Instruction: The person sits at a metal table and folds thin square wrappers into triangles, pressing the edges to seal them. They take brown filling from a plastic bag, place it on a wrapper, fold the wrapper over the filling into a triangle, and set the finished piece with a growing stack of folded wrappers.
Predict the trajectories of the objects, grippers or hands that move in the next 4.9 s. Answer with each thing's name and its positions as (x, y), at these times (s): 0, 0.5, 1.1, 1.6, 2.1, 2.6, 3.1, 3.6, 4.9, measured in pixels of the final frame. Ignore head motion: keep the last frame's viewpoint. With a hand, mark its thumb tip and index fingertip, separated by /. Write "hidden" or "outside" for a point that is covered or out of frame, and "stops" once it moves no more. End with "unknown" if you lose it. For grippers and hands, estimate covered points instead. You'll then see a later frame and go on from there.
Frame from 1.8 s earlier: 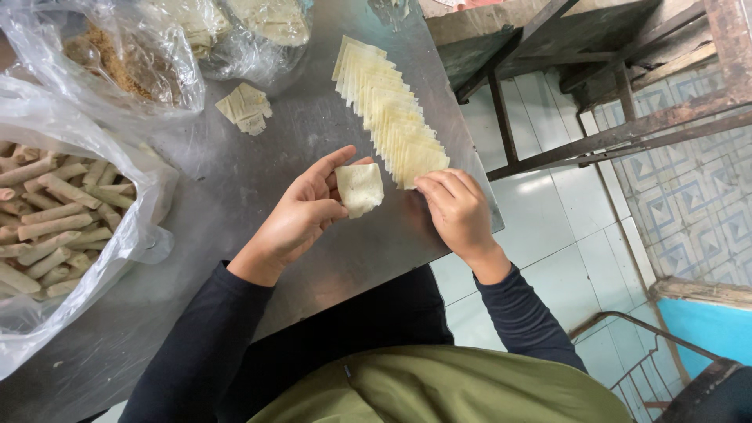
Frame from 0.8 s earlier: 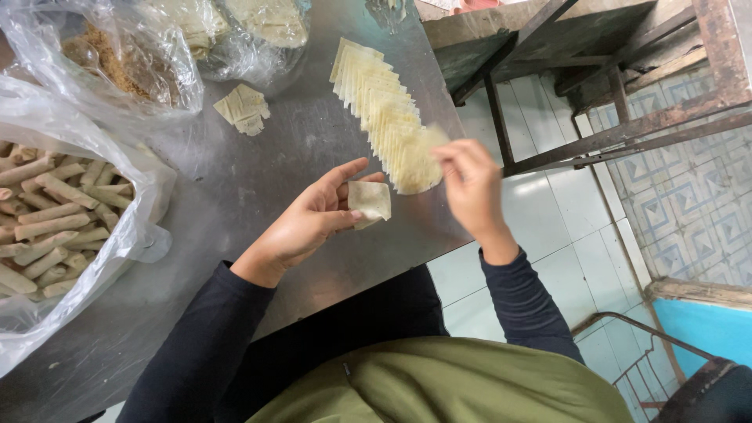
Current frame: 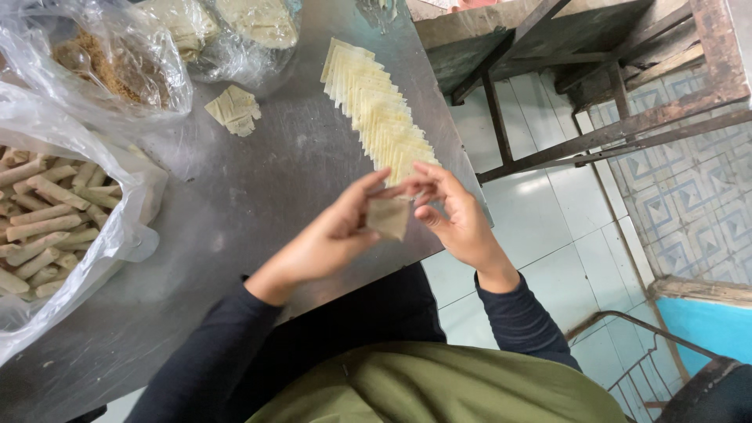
small bunch of wrapper scraps: (234, 109) (234, 109) (234, 109) (234, 109) (260, 99) (373, 224) (371, 241) (345, 260) (249, 154)
thin square wrapper: (388, 216) (426, 193) (418, 183) (420, 188) (420, 188) (420, 188) (420, 188) (420, 188) hidden
thin ragged-edged wrapper: hidden hidden hidden hidden hidden hidden hidden (437, 240) (415, 179)
left hand: (377, 239)/(390, 166) (401, 210)/(389, 174) (395, 195)/(382, 154) (361, 168)/(345, 138) (255, 101)/(244, 102) (363, 219)/(355, 208) (365, 240)/(360, 233) (344, 252)/(347, 246) (394, 178)/(389, 166)
right hand: (414, 212)/(412, 174) (439, 187)/(443, 175) (428, 168)/(427, 162) (426, 168)/(428, 161) (417, 174)/(423, 148) (386, 222)/(367, 203) (372, 229)/(369, 223) (434, 226)/(428, 227) (420, 171)/(422, 163)

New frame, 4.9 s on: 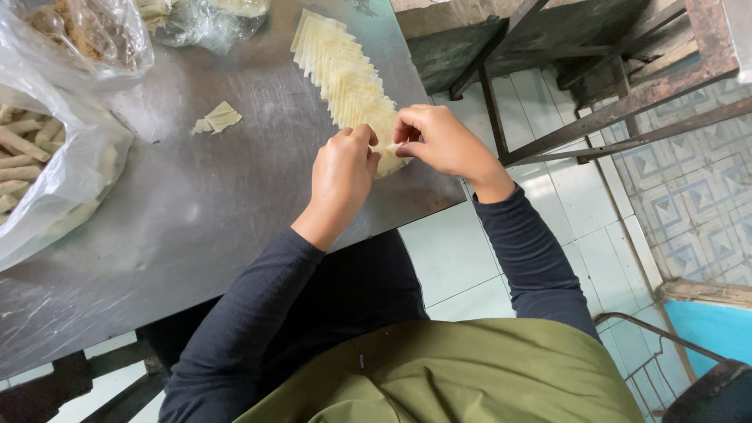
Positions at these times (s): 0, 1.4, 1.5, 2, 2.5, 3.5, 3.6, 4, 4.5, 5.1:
left hand: (374, 158)/(369, 145) (384, 161)/(317, 105) (388, 163)/(321, 106) (387, 168)/(320, 112) (393, 170)/(325, 108) (398, 168)/(328, 96) (397, 171)/(326, 98) (400, 172)/(330, 100) (400, 177)/(323, 106) (400, 175)/(326, 108)
right hand: (399, 150)/(401, 142) outside outside outside (424, 9)/(394, 5) (419, 129)/(376, 124) (422, 117)/(385, 108) (398, 129)/(363, 152) (378, 106)/(344, 105) (395, 167)/(360, 116)

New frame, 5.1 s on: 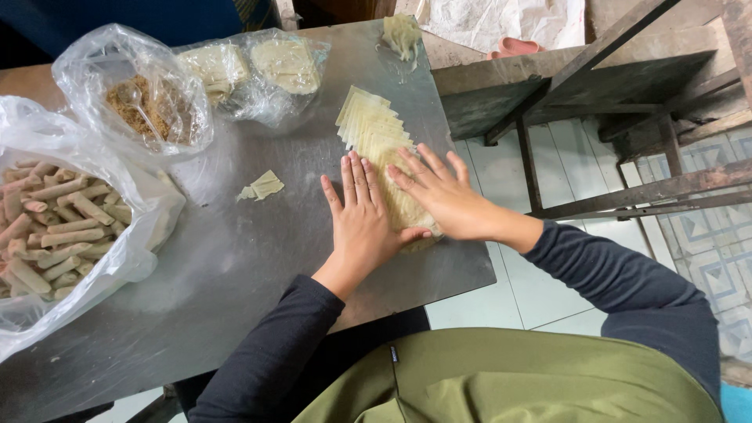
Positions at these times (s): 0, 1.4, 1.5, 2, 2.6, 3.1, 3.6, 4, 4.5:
left hand: (429, 234)/(362, 163) (431, 239)/(358, 165) (427, 230)/(356, 160) (403, 200)/(351, 139) (407, 207)/(358, 145) (407, 209)/(360, 144) (407, 215)/(361, 150) stops
right hand: (424, 222)/(394, 171) (405, 114)/(361, 129) (403, 107)/(357, 120) (407, 47)/(384, 28) (417, 136)/(377, 129) (424, 115)/(373, 128) (407, 102)/(358, 116) (415, 116)/(366, 132) (408, 127)/(360, 138)

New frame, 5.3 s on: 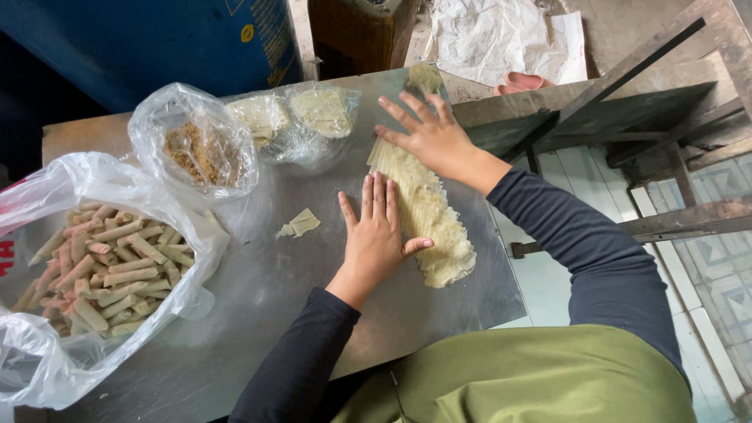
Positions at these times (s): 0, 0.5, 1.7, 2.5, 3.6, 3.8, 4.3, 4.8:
clear plastic bag of brown filling: (195, 143) (195, 143) (195, 143) (195, 143) (221, 128) (206, 125) (195, 106) (226, 151)
thin ragged-edged wrapper: (448, 263) (448, 263) (463, 225) (318, 278) (317, 291) stops
left hand: (433, 244)/(387, 182) (425, 230)/(383, 174) (418, 268)/(427, 253) (290, 274)/(284, 262) unknown
right hand: (421, 141)/(381, 131) (453, 139)/(438, 115) (474, 214)/(479, 186) (342, 251)/(325, 225) (251, 125)/(286, 94) (241, 113)/(262, 66) (240, 63)/(218, 58) (295, 126)/(283, 97)

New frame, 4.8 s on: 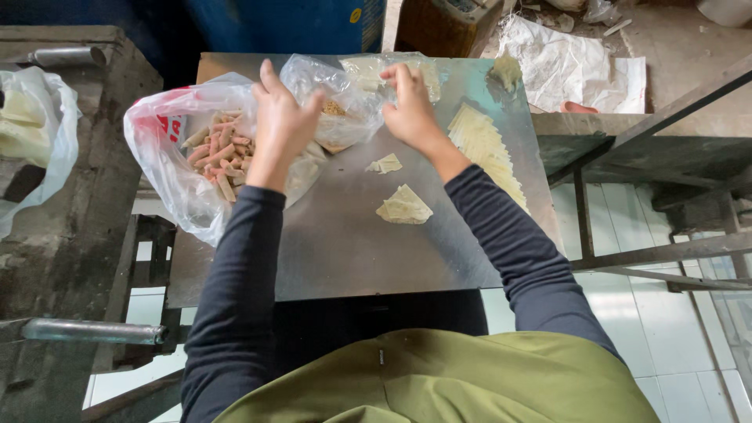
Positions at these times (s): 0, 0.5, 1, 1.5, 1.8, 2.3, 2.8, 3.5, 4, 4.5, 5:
clear plastic bag of brown filling: (329, 100) (329, 113) (339, 111) stops
large plastic bag of finished rolls: (214, 153) (214, 153) (223, 146) (239, 157) stops
small clear plastic spoon: hidden hidden (336, 93) (342, 99) (355, 104) (418, 172) (409, 202) (424, 212) (368, 98) hidden hidden
left hand: (318, 88)/(274, 61) (326, 159)/(317, 140) (197, 171)/(139, 145) (271, 204)/(240, 182) (376, 211)/(359, 200) (381, 211)/(375, 206) (381, 219)/(372, 209) (376, 214)/(376, 203) (386, 215)/(380, 203) (394, 219)/(390, 218) (392, 230)/(394, 217)
right hand: (383, 94)/(381, 67) (342, 147)/(340, 108) (323, 83)/(325, 82) (352, 74)/(348, 80) (369, 77)/(360, 82) (456, 155)/(445, 157) (438, 194)/(429, 193) (454, 212)/(447, 211) (394, 105)/(390, 90) (424, 208)/(429, 198) (414, 212)/(419, 204)

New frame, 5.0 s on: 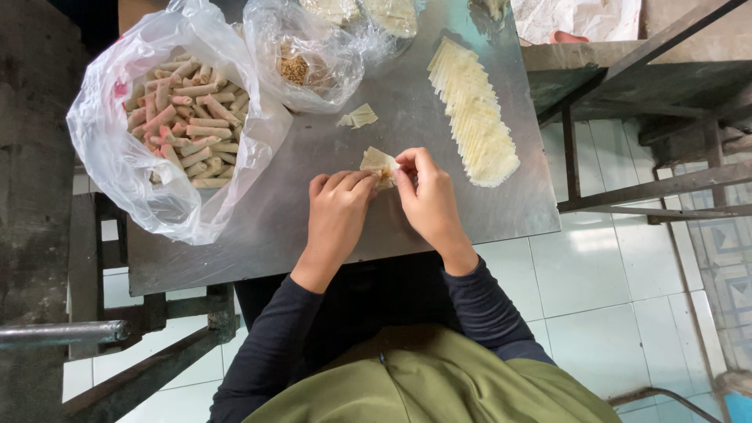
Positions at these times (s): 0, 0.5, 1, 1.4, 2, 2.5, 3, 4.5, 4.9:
thin ragged-edged wrapper: (380, 168) (376, 163) (375, 171) (373, 158) (372, 155) (371, 151) (363, 134) hidden hidden
thin pale wrapper: hidden hidden hidden hidden hidden hidden hidden (493, 148) (398, 129)
left hand: (373, 191)/(375, 177) (370, 181)/(372, 179) (366, 166)/(364, 162) (367, 168)/(362, 171) (367, 157)/(362, 160) (357, 154)/(356, 155) (354, 126)/(342, 122) (459, 170)/(464, 162) (373, 134)/(377, 134)
right hand: (396, 170)/(401, 161) (387, 186)/(379, 172) (383, 167)/(384, 157) (381, 167)/(386, 164) (377, 155)/(383, 153) (377, 149)/(380, 146) (406, 99)/(416, 97) (507, 142)/(504, 142) (415, 130)/(415, 126)

